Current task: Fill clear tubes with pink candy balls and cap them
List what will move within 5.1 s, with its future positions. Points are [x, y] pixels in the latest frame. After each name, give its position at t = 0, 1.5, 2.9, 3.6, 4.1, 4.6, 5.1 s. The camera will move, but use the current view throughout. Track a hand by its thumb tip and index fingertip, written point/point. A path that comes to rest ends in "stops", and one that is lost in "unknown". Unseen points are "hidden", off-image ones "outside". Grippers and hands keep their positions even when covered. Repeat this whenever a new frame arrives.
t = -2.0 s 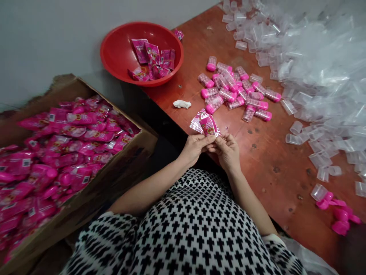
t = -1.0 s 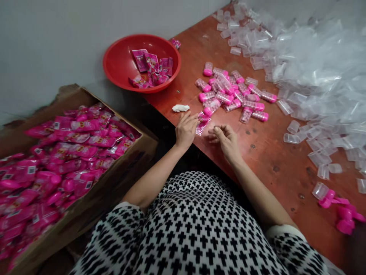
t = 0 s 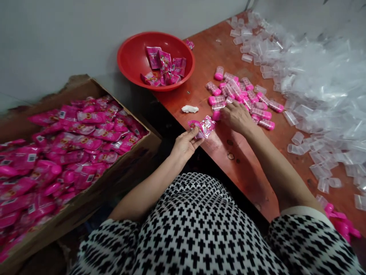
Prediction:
pink printed sleeve: [196, 128] [215, 125] [213, 133] hidden hidden hidden hidden
pink printed sleeve: hidden hidden hidden [208, 124] [217, 128] [217, 134] [206, 127]
left hand: [199, 128]/[197, 130] [223, 133]/[217, 141] [218, 140]/[213, 148] [207, 126]/[209, 123] [212, 130]/[213, 123] [219, 137]/[215, 138] [208, 125]/[206, 128]
right hand: [223, 116]/[221, 114] [215, 144]/[216, 146] [214, 146]/[216, 147] [219, 142]/[220, 145] [218, 125]/[222, 121] [232, 124]/[236, 124] unknown

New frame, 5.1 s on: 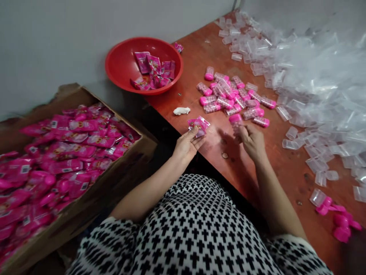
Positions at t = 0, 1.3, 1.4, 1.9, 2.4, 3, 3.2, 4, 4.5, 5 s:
pink printed sleeve: [197, 128] [210, 122] [210, 122] [213, 122] [204, 126] [213, 126] [212, 129] [207, 131] [205, 133] [158, 127]
pink-capped candy tube: hidden [214, 142] [214, 142] [215, 140] [210, 142] [213, 142] [215, 143] [210, 143] [209, 144] [169, 132]
left hand: [199, 126]/[198, 129] [217, 132]/[212, 138] [217, 131]/[213, 138] [213, 129]/[213, 137] [215, 133]/[212, 141] [211, 132]/[212, 142] [213, 137]/[213, 145] [213, 135]/[210, 143] [213, 141]/[210, 148] [155, 132]/[170, 133]

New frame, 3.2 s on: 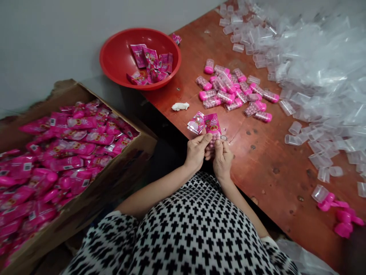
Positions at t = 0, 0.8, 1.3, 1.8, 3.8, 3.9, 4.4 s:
pink printed sleeve: [212, 125] [206, 126] [204, 128] [155, 122] hidden hidden hidden
pink-capped candy tube: [214, 139] [209, 140] [208, 141] [163, 129] hidden hidden hidden
pink-capped candy tube: [255, 108] [255, 108] [255, 108] [255, 108] [239, 119] [228, 131] [210, 140]
left hand: [213, 132]/[213, 141] [213, 131]/[210, 139] [212, 137]/[210, 144] [151, 128]/[167, 129] [198, 123]/[198, 126] [196, 123]/[197, 125] [205, 122]/[205, 131]
right hand: [218, 140]/[212, 143] [213, 146]/[218, 143] [215, 145]/[216, 141] [202, 144]/[206, 139] [232, 122]/[239, 123] [222, 132]/[229, 133] [208, 141]/[209, 144]

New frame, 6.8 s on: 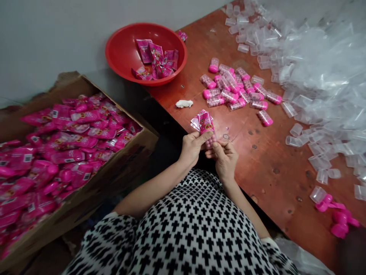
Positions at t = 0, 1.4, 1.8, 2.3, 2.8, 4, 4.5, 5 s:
pink printed sleeve: hidden [204, 118] [207, 121] [216, 132] [207, 126] [217, 120] [212, 119] [102, 104]
pink-capped candy tube: [265, 118] [265, 118] [265, 118] [264, 120] [263, 122] [218, 140] [216, 136] [118, 112]
left hand: [213, 131]/[210, 137] [202, 120]/[204, 117] [208, 122]/[207, 115] [219, 133]/[214, 136] [208, 122]/[206, 124] [225, 132]/[216, 137] [221, 130]/[217, 134] [136, 109]/[152, 107]
right hand: [215, 142]/[215, 143] [215, 134]/[216, 138] [213, 116]/[219, 111] [255, 115]/[246, 109] [260, 124]/[260, 125] [219, 141]/[218, 142] [222, 141]/[221, 138] [214, 136]/[214, 138]

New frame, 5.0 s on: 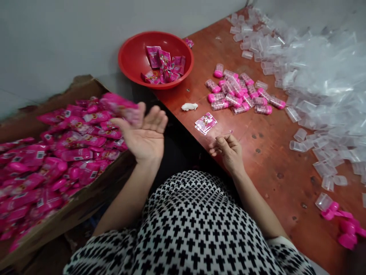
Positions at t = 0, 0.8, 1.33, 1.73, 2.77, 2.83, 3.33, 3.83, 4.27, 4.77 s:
pink printed sleeve: [207, 121] [209, 120] [222, 122] [227, 128] [204, 122] [205, 123] [216, 121] [223, 118] [225, 121] [224, 121]
pink-capped candy tube: [263, 109] [263, 109] [263, 109] [263, 109] [247, 128] [245, 129] [219, 140] stops
left hand: [147, 111]/[161, 110] [205, 124]/[207, 117] [213, 131]/[216, 124] [219, 135]/[217, 137] [205, 123]/[205, 125] [205, 122]/[205, 124] [218, 122]/[215, 126] [224, 128]/[221, 134] [227, 132]/[224, 137] [227, 133]/[224, 137]
right hand: [218, 139]/[218, 140] [226, 141]/[224, 145] [218, 124]/[223, 120] [220, 130]/[222, 124] unknown

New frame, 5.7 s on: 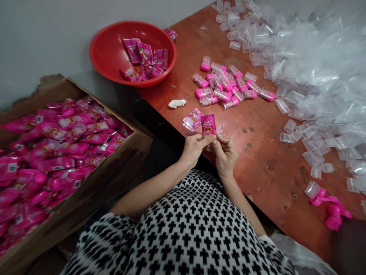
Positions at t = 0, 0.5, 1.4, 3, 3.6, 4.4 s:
pink printed sleeve: [208, 125] [205, 125] [178, 128] hidden hidden hidden
pink-capped candy tube: [209, 139] [204, 141] [163, 148] hidden hidden hidden
pink printed sleeve: hidden hidden [188, 122] [198, 111] [182, 121] [185, 119]
left hand: [217, 137]/[210, 144] [210, 136]/[210, 139] [184, 140]/[190, 143] unknown
right hand: [214, 141]/[217, 140] [212, 141]/[213, 140] [188, 135]/[193, 138] [195, 114]/[203, 106] [212, 98]/[215, 91] [221, 120]/[227, 121]

